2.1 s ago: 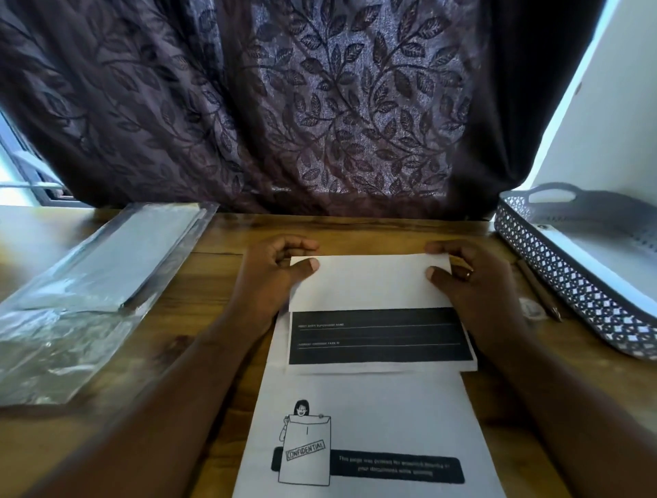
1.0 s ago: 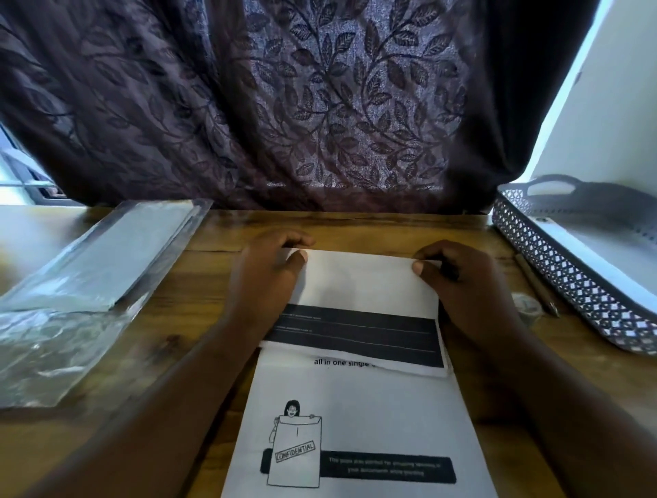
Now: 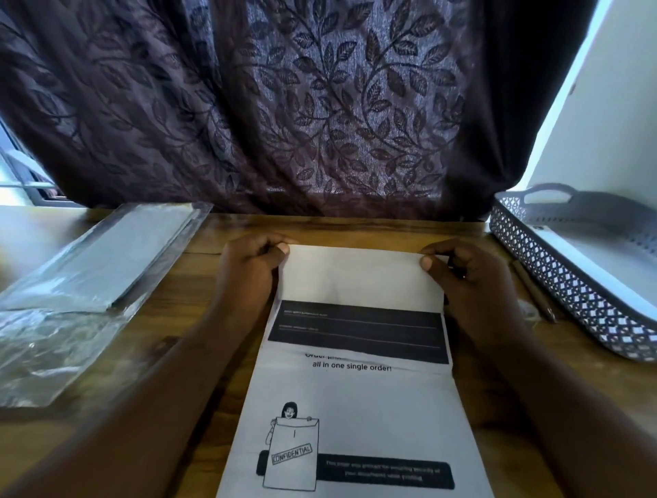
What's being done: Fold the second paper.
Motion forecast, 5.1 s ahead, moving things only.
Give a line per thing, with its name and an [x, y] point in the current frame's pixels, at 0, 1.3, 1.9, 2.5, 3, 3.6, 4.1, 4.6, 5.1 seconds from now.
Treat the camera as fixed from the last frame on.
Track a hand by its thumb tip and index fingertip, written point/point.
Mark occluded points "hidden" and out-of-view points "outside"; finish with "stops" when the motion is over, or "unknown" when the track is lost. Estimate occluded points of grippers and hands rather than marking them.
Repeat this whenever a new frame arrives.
folded white paper with black band: [360, 304] [377, 233] [397, 241] [341, 234] [344, 237] [367, 253] [368, 281] [360, 283] [362, 286]
left hand: [284, 244]/[297, 248] [315, 248]/[316, 232] [342, 259]/[345, 233] [363, 258]/[361, 235] [283, 224]/[283, 213] [295, 234]/[300, 224] [320, 269]/[321, 252] [305, 270]/[314, 260] [304, 273]/[312, 271]
right hand: [422, 259]/[422, 257] [439, 242]/[426, 235] [445, 236]/[429, 229] [396, 268]/[390, 253] [391, 274]/[386, 259] [439, 253]/[434, 258] [423, 272]/[424, 280] [418, 277]/[438, 290] [415, 269]/[414, 255]

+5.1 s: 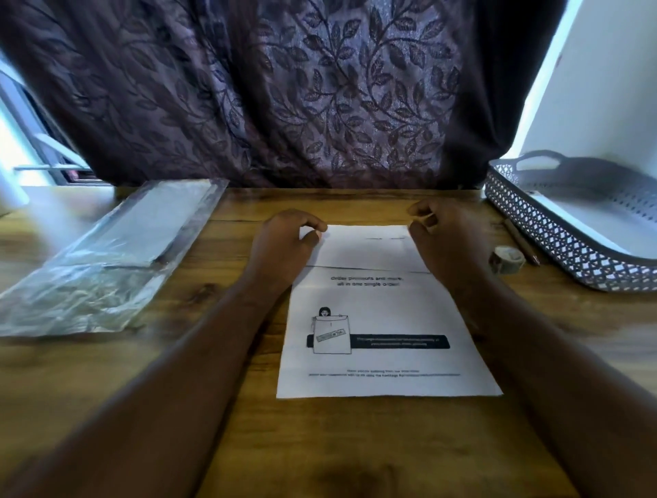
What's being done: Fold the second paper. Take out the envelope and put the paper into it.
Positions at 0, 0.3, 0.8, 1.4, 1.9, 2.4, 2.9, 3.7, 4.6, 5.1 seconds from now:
folded white paper with black band: [365, 253] [394, 239] [394, 239] [394, 239] [394, 239] [394, 239] [394, 239] [394, 239] [394, 239] hidden
cream envelope with yellow flap strip: [142, 224] [142, 224] [142, 224] [142, 224] [129, 225] [133, 226] [129, 228] [14, 243] [182, 191] [266, 299]
left hand: [317, 228]/[323, 227] [254, 250]/[267, 246] [17, 315]/[17, 314] [18, 312]/[32, 296] [8, 311]/[18, 299] [18, 315]/[6, 294] [13, 312]/[7, 297] [22, 312]/[17, 304] [63, 185]/[149, 236] [254, 291]/[265, 267]
right hand: [414, 222]/[413, 211] [297, 249]/[300, 252] [57, 323]/[53, 317] [40, 302]/[74, 272] [60, 290]/[75, 275] [80, 285]/[82, 273] [61, 287]/[67, 271] outside [116, 176]/[95, 153] [327, 248]/[339, 189]

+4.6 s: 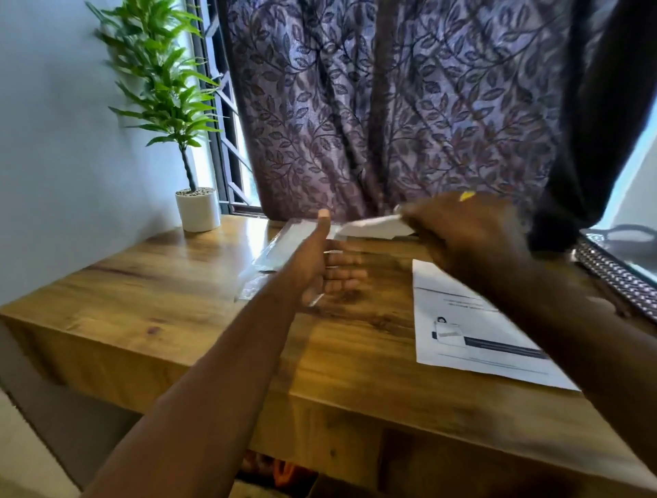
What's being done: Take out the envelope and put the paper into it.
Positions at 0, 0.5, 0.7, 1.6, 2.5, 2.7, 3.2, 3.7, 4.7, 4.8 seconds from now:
cream envelope with yellow flap strip: [380, 226] [397, 309] [394, 314] [410, 297] [430, 313] [427, 312] [415, 298] [409, 291] [425, 268] [423, 267]
left hand: [333, 216]/[353, 250] [415, 291]/[417, 280] [404, 294]/[413, 285] [449, 257]/[441, 270] [476, 266]/[463, 272] [471, 265]/[461, 270] [459, 253]/[445, 259] [480, 251]/[461, 260] [478, 316]/[485, 244] [475, 308]/[488, 240]
right hand: [412, 215]/[399, 205] [464, 272]/[474, 236] [479, 278]/[482, 257] [494, 296]/[505, 244] [515, 264]/[545, 237] [513, 263]/[535, 240] [496, 270]/[490, 274] [497, 275]/[472, 275] [506, 266]/[490, 260] [507, 264]/[489, 259]

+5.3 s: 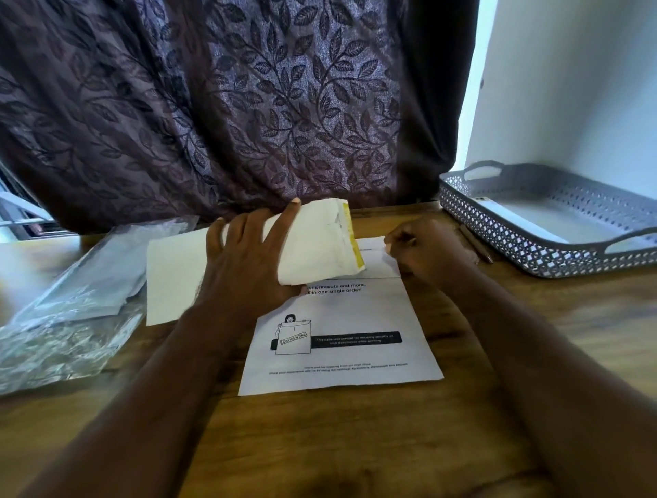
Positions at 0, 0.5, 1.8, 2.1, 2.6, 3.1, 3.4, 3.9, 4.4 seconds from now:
folded white paper with black band: [378, 265] [371, 265] [408, 179] [379, 202] [356, 221] [342, 213] [350, 213] hidden hidden
cream envelope with yellow flap strip: [257, 262] [255, 262] [249, 257] [243, 260] [266, 262] [266, 263] [272, 262] [281, 266] [302, 275]
left hand: [307, 288]/[287, 206] [307, 293]/[281, 209] [301, 284]/[257, 202] [298, 285]/[254, 202] [327, 289]/[286, 203] [328, 287]/[287, 205] [333, 289]/[294, 204] [341, 294]/[307, 210] [356, 300]/[329, 220]
right hand: [389, 248]/[386, 246] [363, 284]/[378, 245] [468, 188]/[473, 185] [442, 190]/[446, 186] [370, 225]/[377, 224] [356, 233]/[345, 224] [363, 234]/[339, 227] [364, 235]/[348, 221] [376, 241]/[375, 216]

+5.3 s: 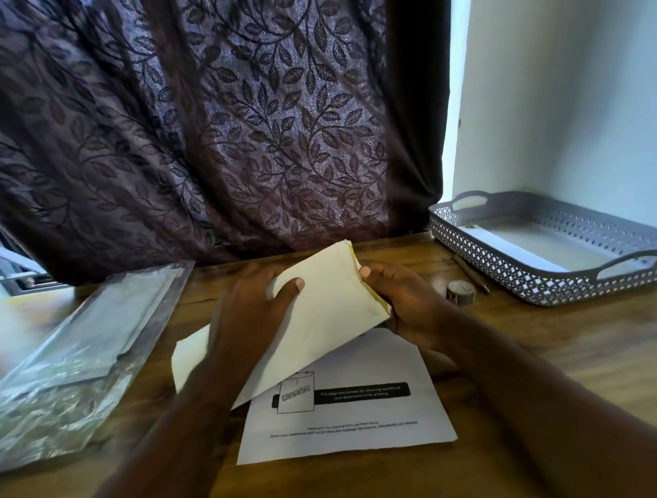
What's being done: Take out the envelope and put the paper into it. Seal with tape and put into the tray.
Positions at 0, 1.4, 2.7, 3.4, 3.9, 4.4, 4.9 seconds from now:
cream envelope with yellow flap strip: [289, 323] [349, 304] [366, 347] [360, 365] [367, 364] [373, 373] [373, 373]
left hand: [297, 277]/[287, 270] [355, 221]/[353, 207] [284, 300]/[279, 301] [310, 308]/[305, 285] [332, 324]/[320, 297] [340, 327]/[336, 307] [365, 328]/[368, 309]
right hand: [364, 268]/[340, 275] [366, 255]/[355, 249] [363, 292]/[352, 294] [364, 325]/[366, 312] [338, 313]/[335, 291] [410, 277]/[399, 268] [458, 306]/[453, 265]

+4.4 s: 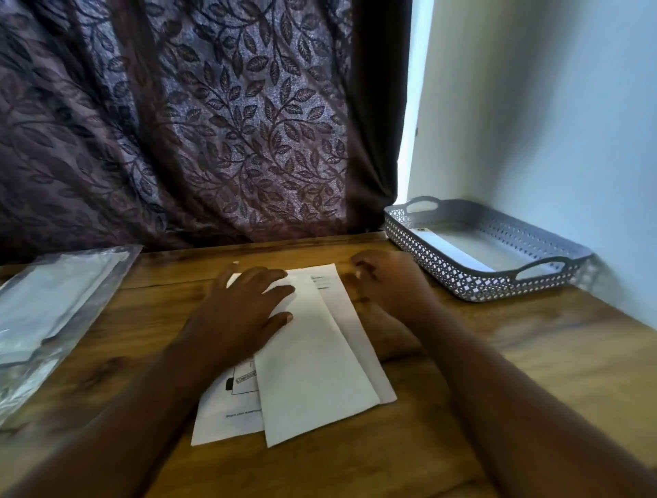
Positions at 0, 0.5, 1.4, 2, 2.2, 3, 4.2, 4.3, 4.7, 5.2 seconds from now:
small patterned tape roll: [404, 287] [404, 287] [355, 283] [355, 290] [353, 291] [398, 288] stops
small piece of patterned tape: hidden hidden hidden hidden [341, 289] [347, 287] [318, 273] [310, 274] [300, 284] [301, 286]
left hand: [289, 315]/[287, 297] [312, 316]/[318, 299] [352, 301]/[343, 270] [341, 291]/[336, 288] [339, 288]/[336, 283] [333, 281]/[342, 283] [312, 310]/[284, 288] [311, 310]/[284, 289] [312, 310]/[285, 278] [308, 304]/[295, 284]
right hand: [359, 271]/[350, 261] [401, 300]/[400, 262] [359, 306]/[353, 263] [351, 308]/[352, 259] [353, 307]/[354, 254] [391, 260]/[385, 248] [328, 272]/[329, 282] [319, 275]/[323, 286] [305, 279]/[315, 283] [300, 281]/[314, 273]

